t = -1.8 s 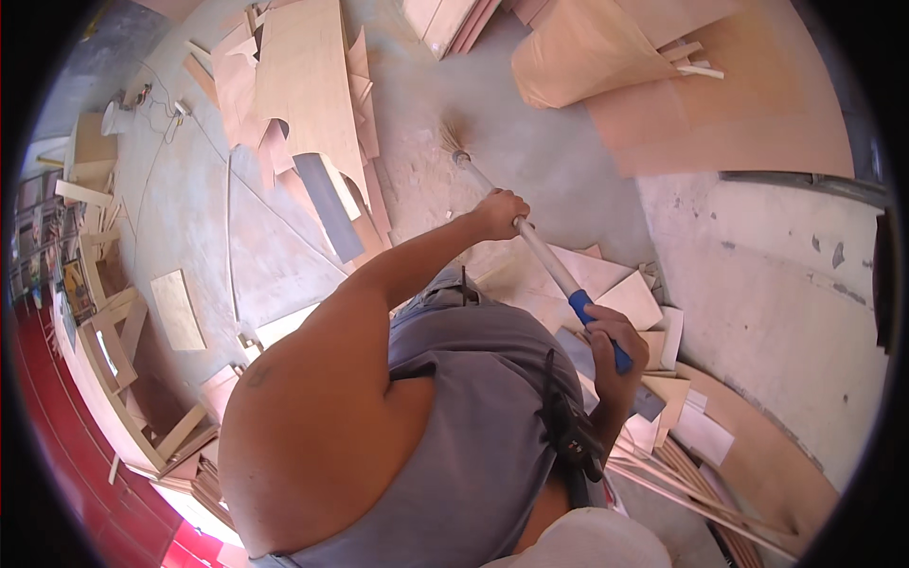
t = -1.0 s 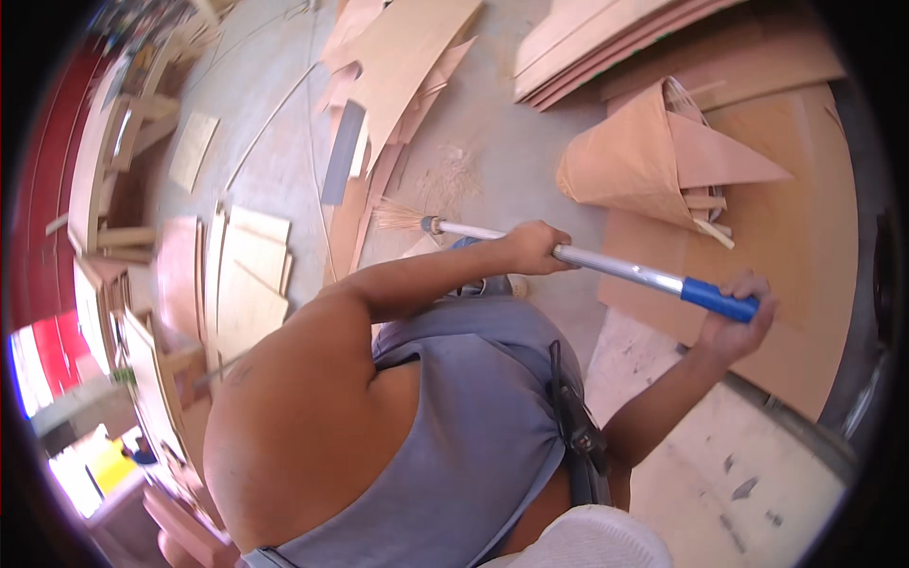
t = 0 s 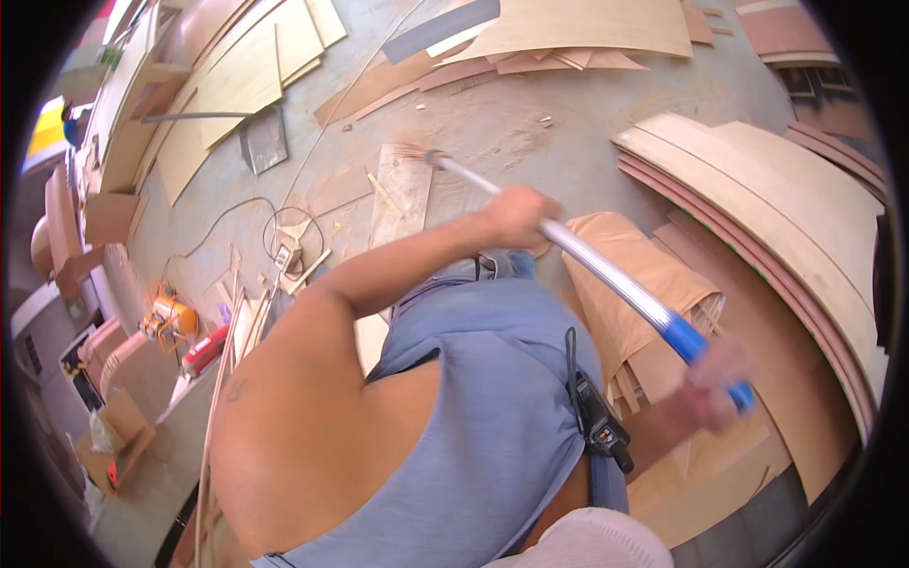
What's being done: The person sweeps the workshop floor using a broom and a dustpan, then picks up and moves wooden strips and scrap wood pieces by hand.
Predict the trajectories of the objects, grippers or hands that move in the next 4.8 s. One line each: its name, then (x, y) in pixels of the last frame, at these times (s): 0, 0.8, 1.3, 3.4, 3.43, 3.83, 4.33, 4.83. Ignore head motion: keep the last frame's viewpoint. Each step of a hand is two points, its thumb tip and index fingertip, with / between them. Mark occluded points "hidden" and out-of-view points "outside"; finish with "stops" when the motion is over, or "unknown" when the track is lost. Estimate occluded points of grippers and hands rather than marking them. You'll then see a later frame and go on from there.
broom with silver handle and blue grip: (561, 236) (566, 208) (625, 199) (681, 283) (673, 288) (488, 300) (594, 288) (386, 313)
left hand: (543, 237)/(540, 226) (567, 200)/(540, 195) (624, 202)/(610, 191) (660, 258)/(647, 250) (650, 266)/(638, 258) (469, 284)/(462, 280) (610, 252)/(604, 237) (416, 261)/(404, 268)
right hand: (716, 364)/(715, 369) (711, 358)/(716, 358) (753, 389)/(755, 384) (767, 426)/(766, 416) (766, 429)/(765, 416) (606, 324)/(605, 323) (688, 520)/(714, 499) (423, 407)/(433, 410)

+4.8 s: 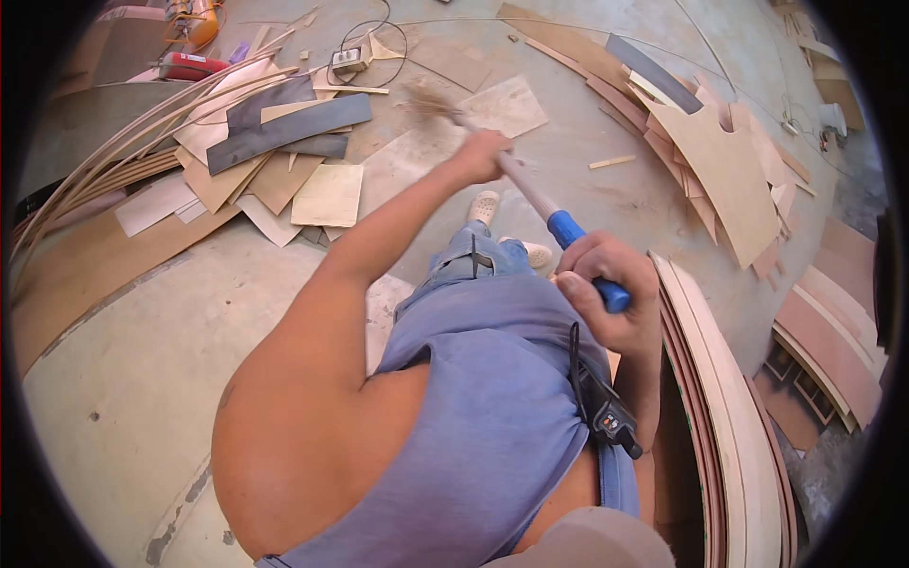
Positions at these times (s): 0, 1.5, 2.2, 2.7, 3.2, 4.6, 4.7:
broom with silver handle and blue grip: (514, 170) (601, 163) (634, 187) (566, 111) (627, 192) (697, 351) (705, 360)
left hand: (527, 169)/(508, 162) (616, 180)/(605, 167) (638, 200)/(625, 184) (575, 120)/(563, 111) (623, 192)/(607, 180) (676, 337)/(676, 326) (681, 340)/(684, 332)
right hand: (577, 279)/(588, 291) (565, 242)/(600, 260) (633, 336)/(666, 352) (582, 176)/(594, 182) (673, 378)/(684, 387) (707, 432)/(698, 441) (711, 455)/(701, 463)

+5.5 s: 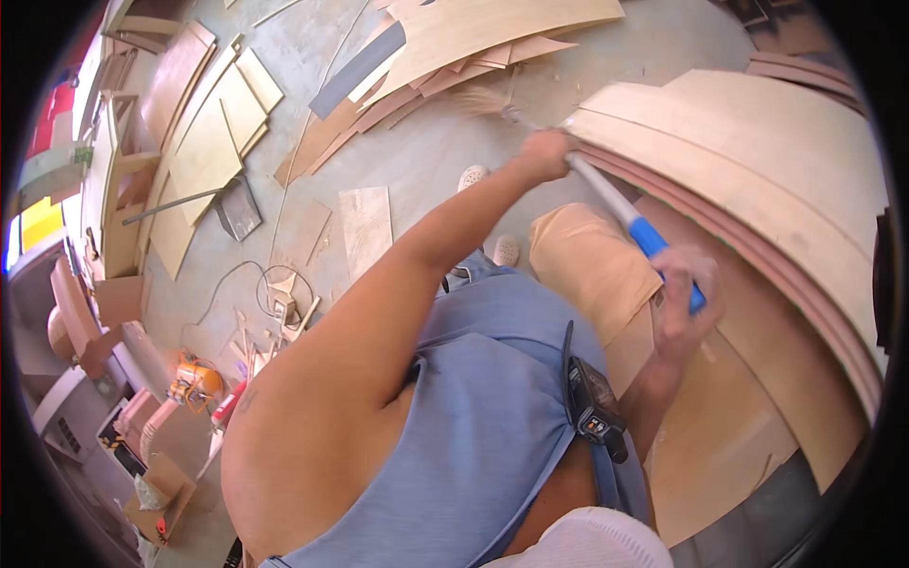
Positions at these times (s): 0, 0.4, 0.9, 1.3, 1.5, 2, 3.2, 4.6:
broom with silver handle and blue grip: (582, 168) (629, 178) (627, 138) (683, 150) (663, 209) (604, 159) (741, 125) (731, 159)
left hand: (565, 166)/(568, 156) (612, 188)/(618, 177) (625, 156)/(621, 147) (675, 171)/(675, 161) (638, 222)/(646, 207) (576, 173)/(580, 166) (714, 132)/(717, 132) (699, 172)/(700, 169)
right hand: (671, 266)/(667, 270) (816, 390)/(796, 390) (677, 215)/(681, 231) (796, 349)/(782, 358) (830, 440)/(811, 426) (741, 190)/(728, 201) (838, 236)/(827, 238) (855, 262)/(838, 276)

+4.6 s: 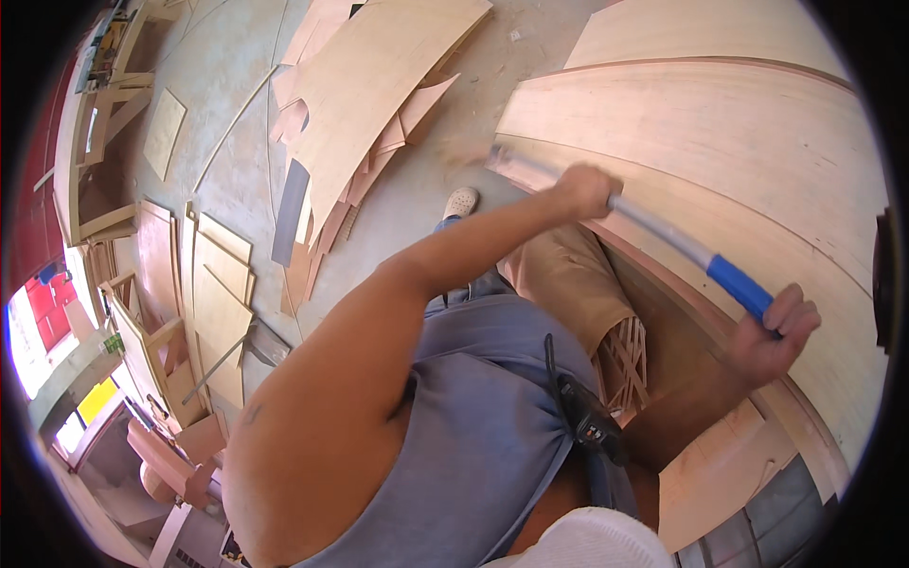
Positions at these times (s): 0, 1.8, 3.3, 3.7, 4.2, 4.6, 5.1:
broom with silver handle and blue grip: (622, 204) (622, 20) (470, 337) (284, 504) (265, 473) (274, 450) (253, 489)
left hand: (607, 205)/(609, 199) (626, 68)/(600, 63) (447, 267)/(470, 262) (449, 312)/(466, 306) (460, 331)/(466, 319) (482, 369)/(486, 358) (472, 399)/(476, 391)

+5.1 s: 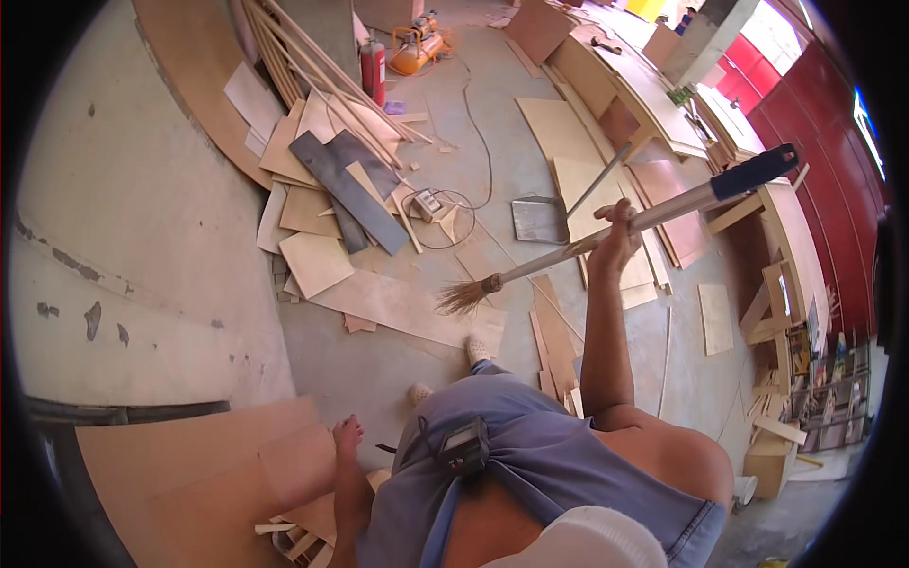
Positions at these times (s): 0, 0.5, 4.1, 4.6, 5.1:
broom with silver handle and blue grip: (594, 241) (532, 210) (452, 251) (372, 301) (333, 334)
left hand: (351, 415)/(353, 421) (397, 445)/(394, 447) (337, 349)/(265, 314) (396, 287)/(386, 292) (358, 309)/(352, 316)
right hand: (626, 199)/(612, 219) (512, 212)/(514, 221) (467, 201)/(475, 202) (505, 211)/(479, 195) (330, 302)/(337, 286)

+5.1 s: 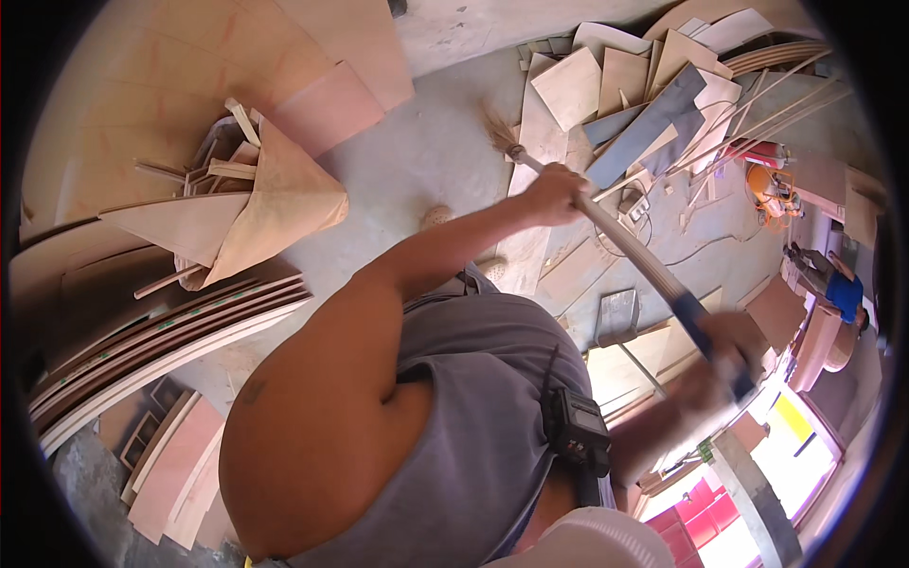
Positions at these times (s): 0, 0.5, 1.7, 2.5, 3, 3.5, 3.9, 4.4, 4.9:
broom with silver handle and blue grip: (596, 214) (556, 210) (537, 246) (548, 363) (467, 373) (394, 423) (379, 408) (359, 362) (178, 369)
left hand: (591, 206)/(580, 196) (547, 207)/(535, 199) (536, 229)/(522, 221) (543, 330)/(528, 326) (481, 320)/(466, 312) (413, 387)/(401, 382) (398, 362)/(386, 357) (363, 373)/(355, 367) (193, 369)/(186, 359)
right hand: (723, 360)/(722, 342) (718, 308)/(714, 301) (670, 318)/(667, 307) (679, 419)/(673, 402) (524, 477)/(523, 468) (514, 525)/(508, 508) (414, 489)/(414, 481) (446, 507)/(451, 485) (489, 338)/(493, 330)

